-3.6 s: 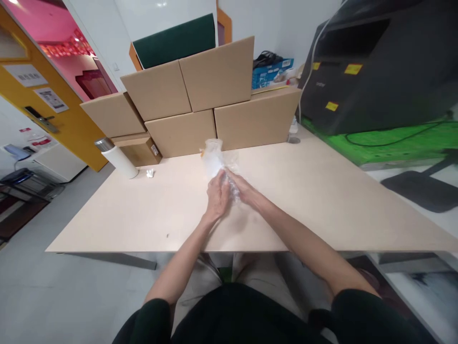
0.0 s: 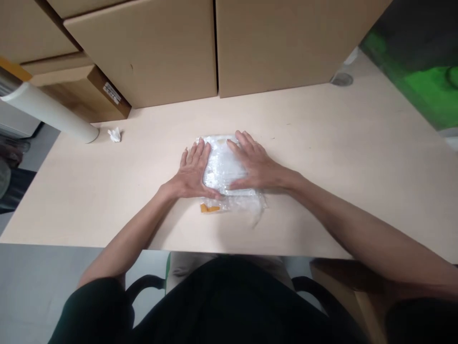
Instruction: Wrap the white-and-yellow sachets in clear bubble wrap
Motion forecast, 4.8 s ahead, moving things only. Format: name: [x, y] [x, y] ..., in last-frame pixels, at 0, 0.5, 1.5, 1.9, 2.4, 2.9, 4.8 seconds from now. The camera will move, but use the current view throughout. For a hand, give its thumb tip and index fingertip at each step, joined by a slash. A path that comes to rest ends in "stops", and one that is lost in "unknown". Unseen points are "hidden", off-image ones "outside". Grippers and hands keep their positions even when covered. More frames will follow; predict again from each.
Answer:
white-and-yellow sachet: [225, 165] [224, 167] [226, 167] [225, 156] [219, 151] [211, 166] [159, 169]
clear bubble wrap sheet: [228, 175] [227, 177] [228, 176] [229, 163] [225, 164] [228, 161] [210, 156]
left hand: [223, 193]/[212, 145] [217, 197]/[212, 144] [226, 196]/[212, 163] [236, 195]/[217, 155] [206, 171]/[202, 146] [192, 169]/[211, 160] [141, 187]/[141, 194]
right hand: [229, 189]/[225, 143] [236, 197]/[228, 144] [247, 164]/[250, 163] [256, 134]/[240, 140] [250, 154]/[236, 131] [246, 173]/[238, 143] [282, 154]/[278, 142]

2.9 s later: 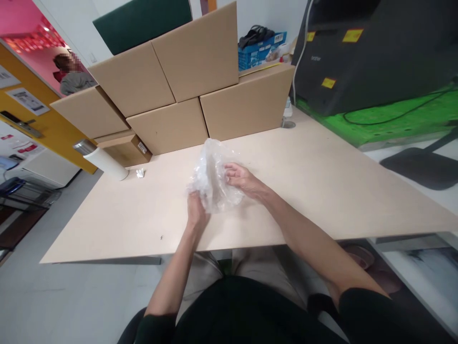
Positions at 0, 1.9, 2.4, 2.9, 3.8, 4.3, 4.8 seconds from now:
white-and-yellow sachet: [206, 182] [172, 193] [169, 193] [174, 187] [201, 186] [230, 167] [229, 165]
clear bubble wrap sheet: [216, 178] [208, 179] [211, 178] [208, 181] [216, 171] [230, 164] [229, 161]
left hand: [194, 183]/[206, 179] [159, 206]/[158, 213] [159, 206]/[150, 205] [160, 183]/[172, 183] [184, 180]/[176, 176] [246, 175]/[245, 166] [246, 180]/[245, 170]
right hand: [227, 183]/[222, 167] [258, 174]/[255, 166] [168, 207]/[167, 198] [182, 176]/[173, 188] [201, 173]/[204, 184] [249, 165]/[246, 163] [229, 159]/[236, 157]

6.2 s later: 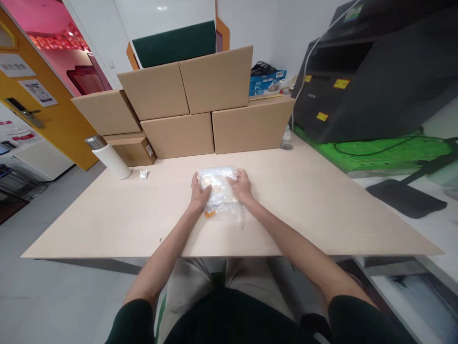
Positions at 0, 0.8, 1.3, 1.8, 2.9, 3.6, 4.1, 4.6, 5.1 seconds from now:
white-and-yellow sachet: [219, 186] [220, 188] [221, 187] [220, 186] [209, 186] [212, 188] [204, 189] [216, 182] [217, 188]
clear bubble wrap sheet: [221, 193] [221, 186] [222, 187] [223, 190] [208, 185] [215, 182] [215, 177] [237, 169] [228, 182]
left hand: [211, 185]/[198, 172] [214, 209]/[210, 176] [214, 206]/[211, 177] [214, 206]/[210, 179] [202, 187]/[204, 175] unknown
right hand: [227, 176]/[233, 170] [226, 208]/[223, 178] [228, 206]/[224, 178] [235, 202]/[231, 174] [218, 173]/[210, 166] [218, 183]/[213, 168] [227, 177]/[224, 165] [249, 167]/[247, 157] [267, 167]/[263, 162]

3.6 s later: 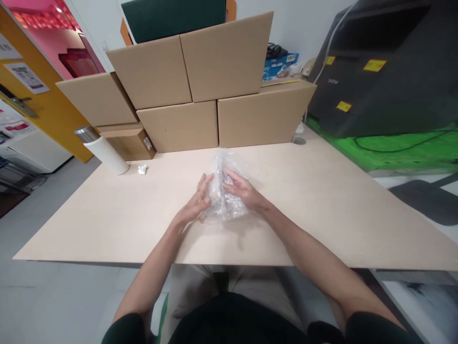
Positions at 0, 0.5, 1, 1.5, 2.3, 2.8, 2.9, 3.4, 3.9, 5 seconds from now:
white-and-yellow sachet: [217, 189] [208, 189] [220, 180] [222, 187] [228, 186] [195, 195] [192, 196] [186, 200] [185, 200] [222, 194]
clear bubble wrap sheet: [225, 188] [223, 181] [250, 170] [238, 184] [239, 187] [228, 189] [226, 192] [226, 192] [228, 192] [243, 184]
right hand: [225, 185]/[218, 165] [235, 177]/[232, 163] [260, 165]/[257, 154] [279, 165]/[274, 158] [271, 162]/[265, 151] [253, 174]/[244, 169] [243, 178]/[234, 174] [199, 219]/[193, 207] [195, 222]/[189, 205] [226, 183]/[228, 193]

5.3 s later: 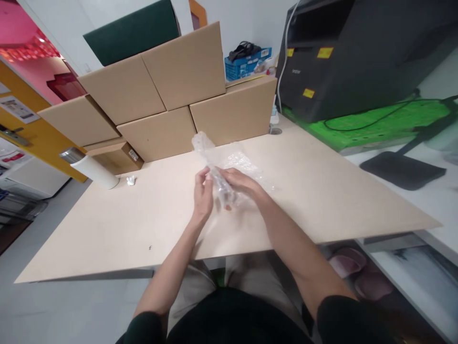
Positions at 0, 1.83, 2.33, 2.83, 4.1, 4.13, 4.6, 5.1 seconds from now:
clear bubble wrap sheet: [228, 172] [216, 186] [218, 191] [217, 190] [212, 188] [212, 188] [214, 188] [217, 182]
left hand: [208, 176]/[208, 170] [213, 204]/[218, 203] unknown
right hand: [213, 171]/[218, 182] [222, 173]/[219, 168] [222, 174]/[220, 169] [223, 174]/[220, 169] [208, 196]/[207, 178] [208, 197]/[207, 179] [216, 175]/[216, 167] [225, 173]/[228, 171]

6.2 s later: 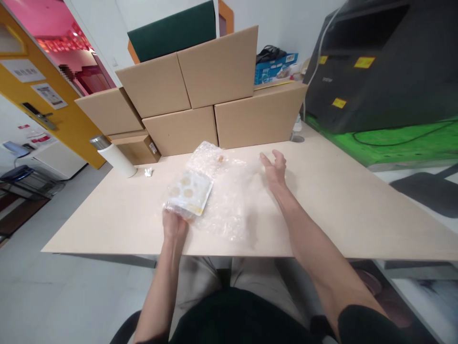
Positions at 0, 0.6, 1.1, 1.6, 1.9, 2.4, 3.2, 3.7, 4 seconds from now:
white-and-yellow sachet: hidden [193, 203] [196, 206] [210, 204] [184, 196] [177, 202] [186, 193] [199, 196] [200, 200]
clear bubble wrap sheet: [210, 186] [205, 199] [206, 205] [224, 202] [226, 198] [211, 198] [212, 191] [217, 185] [218, 187]
right hand: [262, 155]/[271, 149] [247, 174]/[248, 168] [240, 179]/[249, 169] [254, 174]/[255, 163] [254, 177]/[252, 169] [231, 178]/[229, 172] [188, 201]/[184, 205] [210, 199]/[209, 202] [202, 198]/[207, 205]

